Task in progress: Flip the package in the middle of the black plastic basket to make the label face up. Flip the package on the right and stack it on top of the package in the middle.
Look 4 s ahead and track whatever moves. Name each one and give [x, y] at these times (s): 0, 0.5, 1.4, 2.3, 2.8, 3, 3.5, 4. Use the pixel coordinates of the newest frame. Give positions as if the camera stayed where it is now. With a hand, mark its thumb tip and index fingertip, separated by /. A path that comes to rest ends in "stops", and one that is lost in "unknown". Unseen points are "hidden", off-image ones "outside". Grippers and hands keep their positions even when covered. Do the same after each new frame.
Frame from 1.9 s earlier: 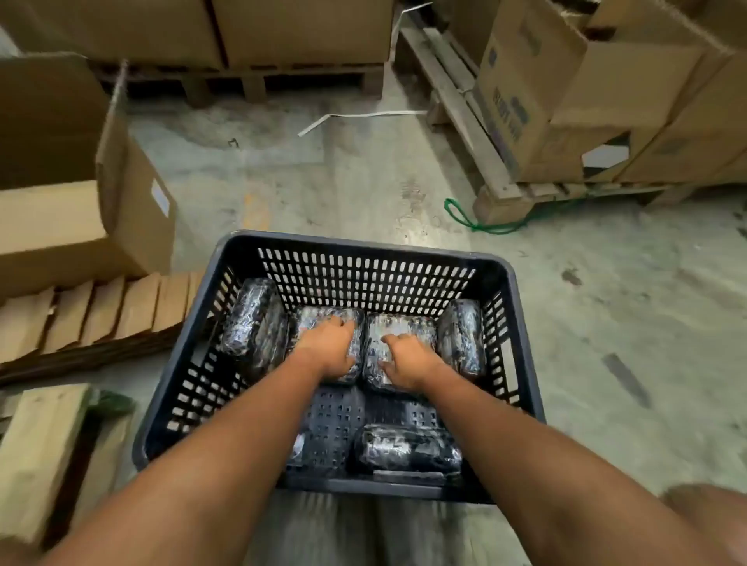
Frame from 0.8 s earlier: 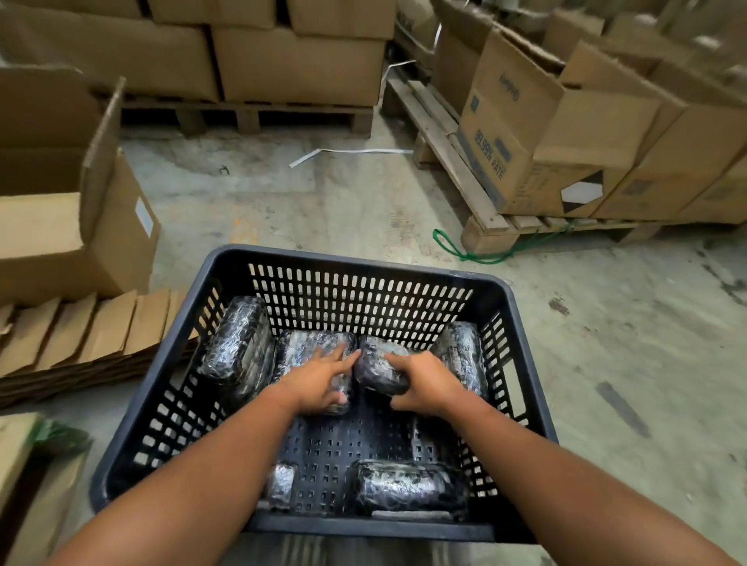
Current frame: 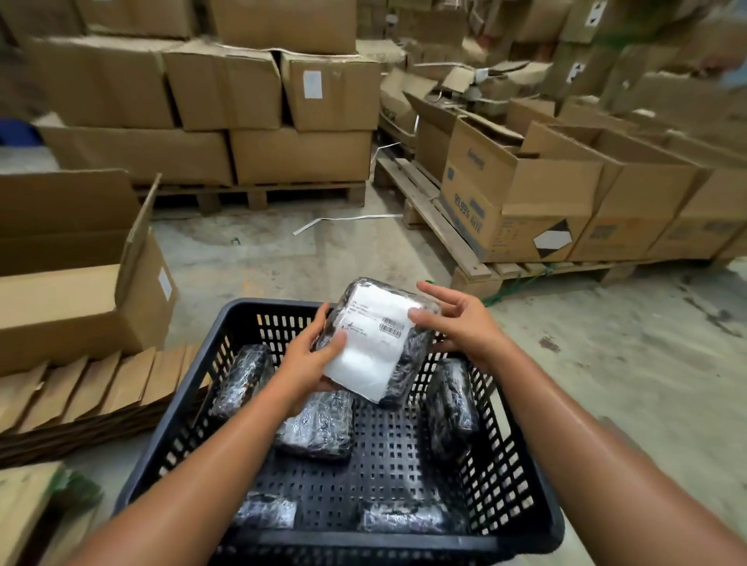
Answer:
black plastic-wrapped package with white label: [378, 342] [383, 365] [394, 379] [374, 388] [387, 401] [397, 417] stops
black plastic-wrapped package with white label: [452, 405] [452, 405] [452, 405] [452, 405] [452, 405] [443, 403] [436, 396] [427, 354]
left hand: [350, 337]/[332, 301] [369, 363]/[360, 312] [382, 423]/[372, 369] [374, 462]/[373, 390] [388, 452]/[388, 388] [382, 457]/[391, 400] [385, 459]/[392, 398] [439, 411]/[429, 327]
right hand: [408, 318]/[414, 285] [410, 330]/[417, 295] [396, 459]/[410, 369] [396, 463]/[419, 393] [428, 382]/[431, 366] [433, 402]/[449, 369] [426, 397]/[436, 360] [432, 328]/[447, 311]

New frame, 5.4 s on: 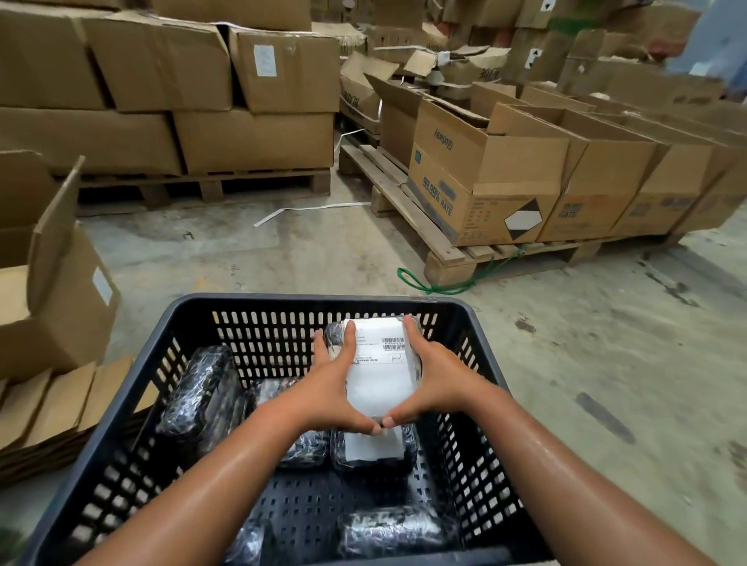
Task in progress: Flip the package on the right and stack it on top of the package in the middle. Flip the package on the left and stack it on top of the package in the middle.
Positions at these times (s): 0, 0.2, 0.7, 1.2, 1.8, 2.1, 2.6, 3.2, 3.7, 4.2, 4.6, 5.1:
black plastic-wrapped package with white label: [376, 370] [379, 388] [370, 401] [371, 403] [366, 441] stops
black plastic-wrapped package with white label: [397, 531] [397, 531] [397, 531] [397, 531] [397, 531] [387, 505] [369, 447] [374, 348] [374, 378] [370, 382] [366, 384] [376, 385]
black plastic-wrapped package with white label: [287, 425] [287, 425] [287, 425] [287, 425] [287, 425] [287, 425] [287, 425] [287, 425] [287, 425] [287, 425] [287, 425] [265, 427]
black plastic-wrapped package with white label: [202, 401] [202, 401] [202, 401] [202, 401] [202, 401] [202, 401] [202, 401] [202, 401] [202, 401] [202, 401] [202, 401] [200, 419]
left hand: [381, 438]/[348, 320] [374, 451]/[347, 341] [365, 458]/[346, 361] [367, 458]/[347, 364] [355, 526]/[386, 486] [344, 536]/[386, 465] [332, 445]/[367, 393] [355, 396]/[342, 295] [355, 440]/[342, 336] [364, 443]/[344, 348] [353, 423]/[330, 339] [227, 432]/[233, 350]
right hand: [384, 426]/[409, 314] [380, 444]/[406, 341] [375, 447]/[400, 359] [379, 448]/[398, 365] [427, 549]/[414, 502] [419, 504]/[403, 466] [401, 448]/[392, 385] [376, 412]/[412, 299] [377, 433]/[400, 331] [371, 435]/[397, 341] [371, 436]/[394, 341] [252, 428]/[257, 367]

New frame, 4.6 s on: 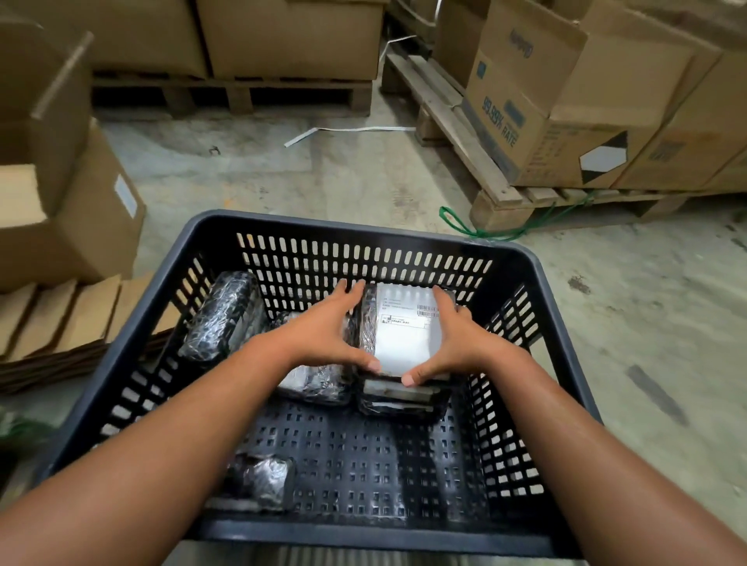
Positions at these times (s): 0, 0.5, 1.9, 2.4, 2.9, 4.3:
black plastic-wrapped package with white label: [315, 371] [282, 367] [234, 326] [191, 250] [288, 313] [273, 334]
black plastic-wrapped package with white label: [224, 321] [223, 347] [203, 311] stops
left hand: [385, 370]/[363, 275] [249, 361]/[256, 276] [285, 320]/[290, 223] [247, 257]/[231, 181] [289, 366]/[264, 250] [290, 373]/[273, 270]
right hand: [403, 384]/[435, 284] [275, 361]/[282, 297] [330, 281]/[298, 257] [303, 360]/[326, 214] [310, 371]/[347, 259] [321, 375]/[349, 286]

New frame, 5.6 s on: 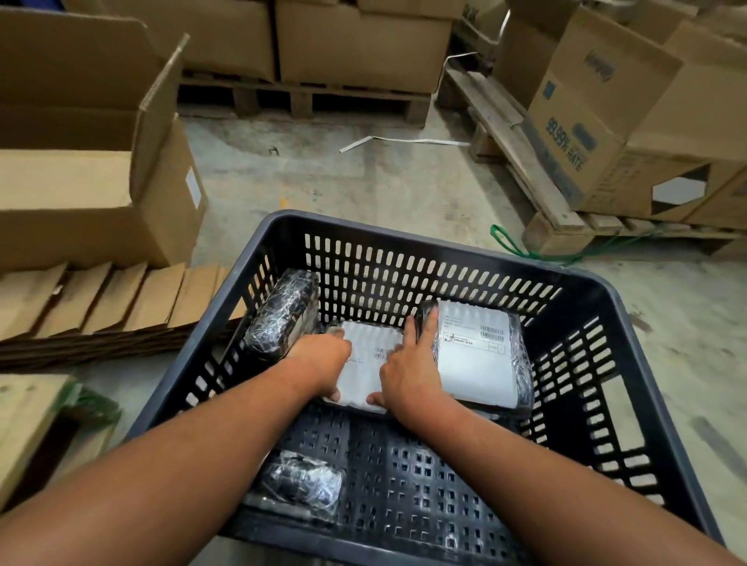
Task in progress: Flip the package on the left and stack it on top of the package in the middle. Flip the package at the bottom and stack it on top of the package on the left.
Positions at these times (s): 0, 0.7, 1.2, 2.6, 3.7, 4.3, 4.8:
black plastic-wrapped package with white label: [364, 365] [377, 432] stops
black plastic-wrapped package with white label: [284, 316] [279, 348] [295, 353] [379, 342] [371, 352] [374, 362] [368, 362]
left hand: [333, 395]/[342, 348] [288, 266]/[295, 261] [306, 296]/[319, 283] [349, 302]/[356, 251] [335, 335]/[320, 272] [337, 414]/[332, 302] [338, 414]/[338, 307]
right hand: [369, 397]/[405, 373] [307, 384]/[284, 310] [297, 374]/[297, 332] [383, 340]/[394, 264] [372, 394]/[397, 292] [369, 416]/[392, 319] [363, 408]/[389, 319]

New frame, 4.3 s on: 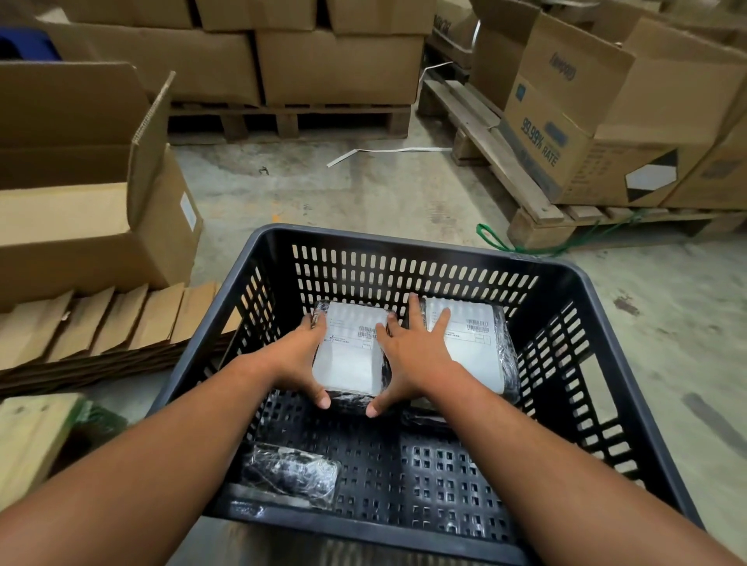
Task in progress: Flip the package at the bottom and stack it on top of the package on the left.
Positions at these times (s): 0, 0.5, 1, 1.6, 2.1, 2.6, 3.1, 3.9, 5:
black plastic-wrapped package with white label: [351, 351] [343, 350] [333, 379] stops
black plastic-wrapped package with white label: [288, 475] [288, 475] [288, 475] [289, 457] [323, 411] [357, 345] [367, 324] [357, 332] [357, 335]
left hand: [333, 412]/[324, 307] [333, 412]/[329, 312] [293, 386]/[316, 333] [236, 477]/[289, 411] [295, 377]/[328, 332] [323, 313]/[344, 259] [353, 376]/[332, 254] [336, 393]/[326, 283] [339, 391]/[331, 282]
right hand: [364, 412]/[381, 319] [358, 405]/[379, 320] [359, 356]/[355, 313] [327, 459]/[307, 431] [361, 374]/[346, 350] [387, 338]/[396, 270] [378, 382]/[411, 271] [357, 389]/[388, 294] [360, 385]/[392, 302]

